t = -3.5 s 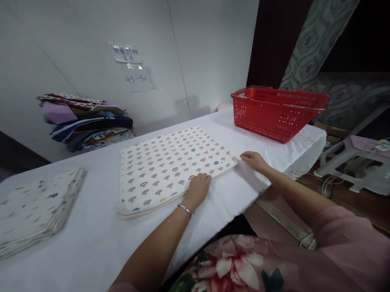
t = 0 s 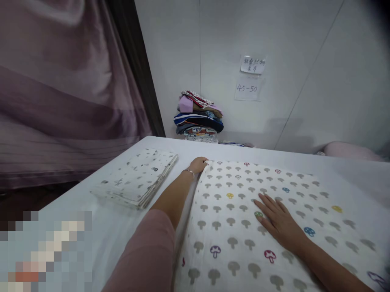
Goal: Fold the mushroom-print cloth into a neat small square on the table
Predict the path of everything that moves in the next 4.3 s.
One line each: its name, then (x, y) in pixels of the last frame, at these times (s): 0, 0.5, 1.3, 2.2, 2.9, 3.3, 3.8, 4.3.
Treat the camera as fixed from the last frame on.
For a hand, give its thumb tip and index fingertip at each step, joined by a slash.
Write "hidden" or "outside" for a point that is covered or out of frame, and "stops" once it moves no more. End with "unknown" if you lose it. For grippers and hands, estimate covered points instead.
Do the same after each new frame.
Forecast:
left hand: (206, 165)/(209, 163) (203, 163)/(204, 163) (218, 170)/(214, 161) (226, 174)/(220, 164) stops
right hand: (259, 220)/(253, 201) (259, 219)/(254, 201) (259, 215)/(253, 199) (257, 171)/(260, 164) (309, 177)/(314, 178) (308, 174)/(313, 175) (284, 176)/(285, 166) (290, 177)/(291, 171)

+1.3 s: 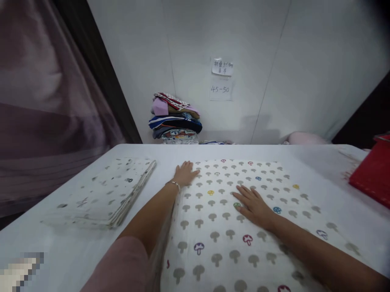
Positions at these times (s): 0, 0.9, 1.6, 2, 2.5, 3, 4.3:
left hand: (199, 171)/(194, 163) (207, 174)/(200, 165) (206, 174)/(200, 165) (206, 174)/(200, 165) (207, 173)/(200, 165) (206, 173)/(200, 165) (215, 262)/(212, 232)
right hand: (238, 206)/(232, 193) (235, 167)/(237, 160) (276, 165)/(280, 166) (276, 163)/(279, 163) (257, 167)/(257, 159) (262, 167)/(263, 162) (329, 257)/(317, 230)

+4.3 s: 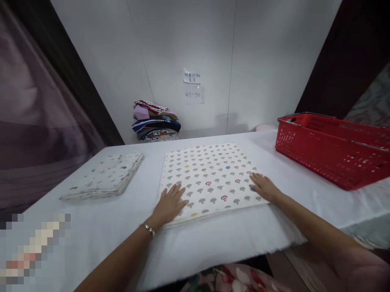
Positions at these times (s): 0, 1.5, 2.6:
left hand: (186, 196)/(185, 186) (164, 224)/(177, 216) (163, 222)/(172, 215)
right hand: (249, 184)/(248, 175) (277, 200)/(267, 195) (254, 209)/(243, 204)

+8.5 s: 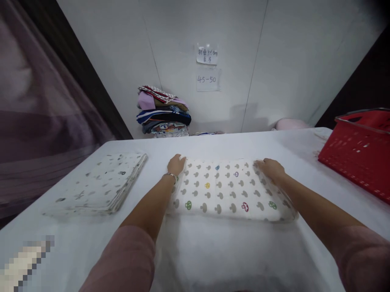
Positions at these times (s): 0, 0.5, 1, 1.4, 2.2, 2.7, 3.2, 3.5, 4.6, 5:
left hand: (185, 157)/(181, 156) (197, 158)/(197, 156) (207, 165)/(207, 163) (205, 163)/(207, 163) (206, 163)/(208, 161) (206, 165)/(207, 165) (205, 164)/(207, 166) (204, 163)/(205, 164) (206, 160)/(208, 158) (220, 169)/(221, 163)
right hand: (259, 162)/(263, 166) (249, 160)/(247, 158) (233, 164)/(233, 164) (234, 164)/(233, 164) (235, 162)/(232, 163) (233, 165)/(232, 167) (235, 165)/(233, 167) (234, 166)/(232, 168) (233, 160)/(234, 162) (233, 159)/(233, 158)

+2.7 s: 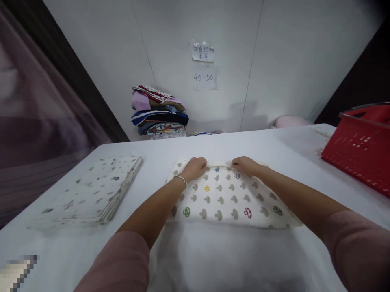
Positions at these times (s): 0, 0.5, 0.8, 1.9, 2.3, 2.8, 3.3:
left hand: (206, 167)/(206, 168) (205, 167)/(206, 168) (203, 165)/(204, 167) (205, 163)/(207, 160) (220, 171)/(221, 165) (219, 172)/(220, 164) (208, 174)/(205, 163)
right hand: (234, 167)/(233, 169) (236, 167)/(234, 169) (235, 168)/(233, 169) (234, 162)/(234, 164) (234, 161)/(234, 159) (231, 177)/(231, 167) (235, 177)/(236, 167)

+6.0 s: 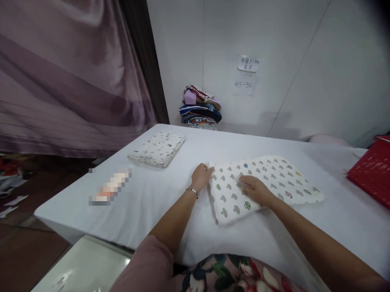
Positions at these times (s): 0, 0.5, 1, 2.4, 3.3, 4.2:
white mushroom-print cloth: (262, 186) (255, 182) stops
right hand: (244, 185)/(239, 180) (230, 166)/(225, 165) (229, 165)/(227, 164) (229, 165)/(227, 168) (228, 165)/(227, 166) (226, 164)/(222, 161)

